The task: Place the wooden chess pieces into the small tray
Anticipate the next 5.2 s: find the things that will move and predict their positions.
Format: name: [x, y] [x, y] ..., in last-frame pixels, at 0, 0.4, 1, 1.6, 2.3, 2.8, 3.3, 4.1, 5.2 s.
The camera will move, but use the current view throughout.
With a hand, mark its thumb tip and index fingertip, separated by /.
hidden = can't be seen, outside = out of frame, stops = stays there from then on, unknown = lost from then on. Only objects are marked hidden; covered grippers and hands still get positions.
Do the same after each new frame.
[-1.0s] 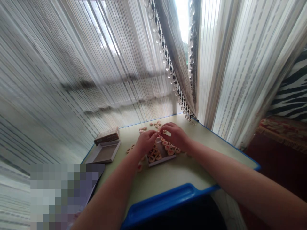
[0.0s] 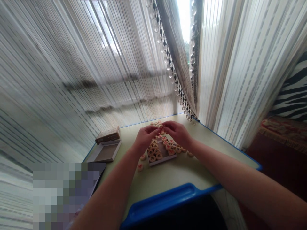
round wooden chess piece: [161, 128] [161, 128] [160, 130] [160, 130] [162, 131] [162, 137] [162, 143] hidden hidden
left hand: [161, 129]/[160, 130] [162, 131]/[159, 128] [162, 131]/[160, 133] [160, 130]/[159, 131] [160, 131]/[160, 133] [162, 136]/[160, 138] [163, 142]/[160, 144] [165, 145]/[163, 145] [163, 145]/[162, 144]
right hand: [164, 128]/[162, 125] [163, 130]/[162, 127] [162, 132]/[161, 129] [171, 128]/[171, 129] [171, 130]/[171, 132] [170, 133]/[170, 134] [170, 139]/[168, 139] [173, 133]/[170, 134] [177, 128]/[176, 129]

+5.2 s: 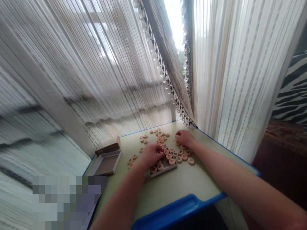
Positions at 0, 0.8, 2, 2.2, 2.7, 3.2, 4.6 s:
left hand: [164, 154]/[163, 153] [133, 136]/[132, 137] [141, 142]/[143, 143] [138, 141]/[142, 145] [155, 143]/[151, 143] [153, 149]/[148, 147] [154, 150]/[149, 149]
right hand: [177, 136]/[176, 137] [177, 135]/[177, 138] [179, 132]/[178, 135] [178, 133]/[178, 136] [176, 132]/[177, 135] [174, 135]/[177, 136] [182, 150]/[180, 148]

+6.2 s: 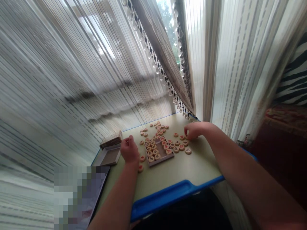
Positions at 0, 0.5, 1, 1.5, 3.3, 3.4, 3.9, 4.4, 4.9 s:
left hand: [132, 136]/[133, 140] [114, 140]/[118, 143] [127, 139]/[128, 143] unknown
right hand: [191, 140]/[186, 136] [182, 121]/[185, 126] unknown

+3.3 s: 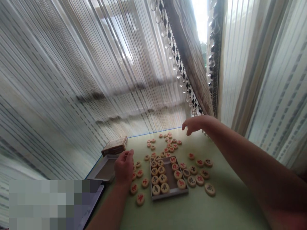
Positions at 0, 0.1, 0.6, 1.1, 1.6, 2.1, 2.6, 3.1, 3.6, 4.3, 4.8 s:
printed wooden-colored chess box: [115, 146] [115, 146] [115, 146] [115, 146] [115, 146] [113, 149] [120, 145] [114, 151] [122, 145] stops
left hand: [133, 151]/[133, 155] [134, 150]/[134, 155] [136, 151]/[136, 155] [132, 152]/[132, 154] [121, 154]/[126, 157] [107, 160]/[115, 161] [110, 158]/[118, 160] [112, 157]/[120, 158] [118, 153]/[126, 155] [123, 150]/[129, 151] unknown
right hand: [189, 136]/[182, 130] [190, 136]/[183, 131] [188, 138]/[180, 131] [191, 137]/[180, 130] [158, 145]/[154, 143] [112, 153]/[112, 147] [122, 144]/[125, 145] [114, 162]/[119, 143] [146, 151]/[144, 143] [196, 154]/[193, 151] [199, 160]/[195, 155]

